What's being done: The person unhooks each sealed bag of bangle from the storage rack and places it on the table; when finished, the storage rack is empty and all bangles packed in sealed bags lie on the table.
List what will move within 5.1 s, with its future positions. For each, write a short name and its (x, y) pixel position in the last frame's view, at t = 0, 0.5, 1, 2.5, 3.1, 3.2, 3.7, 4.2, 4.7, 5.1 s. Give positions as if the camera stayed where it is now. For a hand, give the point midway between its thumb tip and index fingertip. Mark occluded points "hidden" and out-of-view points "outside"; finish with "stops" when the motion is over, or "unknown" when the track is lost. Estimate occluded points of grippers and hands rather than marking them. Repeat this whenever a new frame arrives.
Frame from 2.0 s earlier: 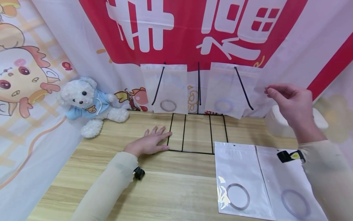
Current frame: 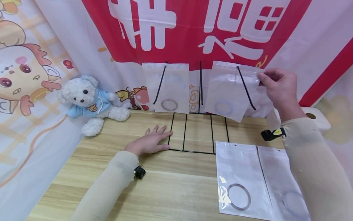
sealed bag with lavender bangle: (231, 90) (231, 91) (232, 93) (236, 103) (238, 109) (238, 110) (240, 115) (242, 121) (242, 127) (243, 130)
right hand: (257, 70) (257, 70) (258, 72) (265, 79) (269, 87) (269, 88) (272, 93) (273, 99) (275, 105) (278, 109)

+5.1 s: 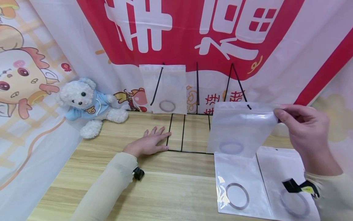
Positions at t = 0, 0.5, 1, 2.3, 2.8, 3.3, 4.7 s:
sealed bag with lavender bangle: (240, 130) (242, 132) (239, 137) (201, 170) (191, 169) (189, 167) (192, 173)
right hand: (273, 108) (278, 112) (276, 118) (231, 154) (216, 144) (209, 137) (209, 141)

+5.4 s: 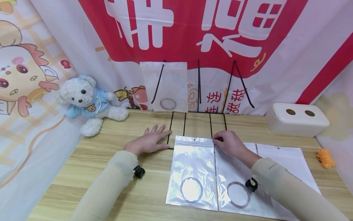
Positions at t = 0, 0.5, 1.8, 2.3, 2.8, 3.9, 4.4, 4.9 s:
right hand: (209, 140) (213, 135) (222, 126) stops

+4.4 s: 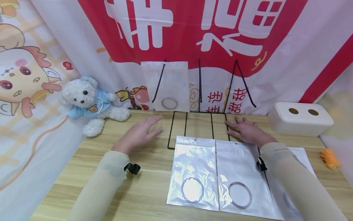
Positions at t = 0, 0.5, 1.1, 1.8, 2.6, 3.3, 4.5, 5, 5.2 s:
sealed bag with brown bangle: (168, 87) (168, 87) (168, 87) (168, 87) (169, 86) (167, 87) (165, 96) (164, 98) (163, 101)
left hand: (160, 122) (152, 109) (143, 86) (142, 72) (141, 72) (142, 73) (139, 75) (137, 79) (136, 80)

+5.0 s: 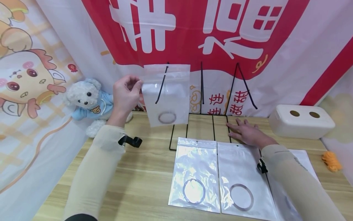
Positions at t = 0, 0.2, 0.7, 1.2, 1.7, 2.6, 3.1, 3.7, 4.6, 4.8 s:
sealed bag with brown bangle: (166, 100) (166, 103) (164, 108) (162, 114) (159, 120) (158, 129) (154, 135) (143, 150) (147, 160) (149, 164)
left hand: (140, 81) (139, 82) (136, 86) (134, 91) (131, 96) (126, 103) (121, 110) (115, 123) (129, 129) (134, 133)

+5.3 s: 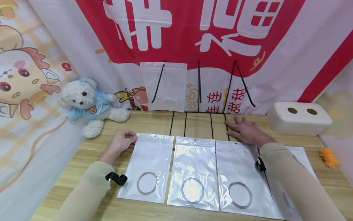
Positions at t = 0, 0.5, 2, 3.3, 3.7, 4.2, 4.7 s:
left hand: (135, 137) (135, 138) (131, 131) (134, 82) (136, 71) (140, 67) (141, 67)

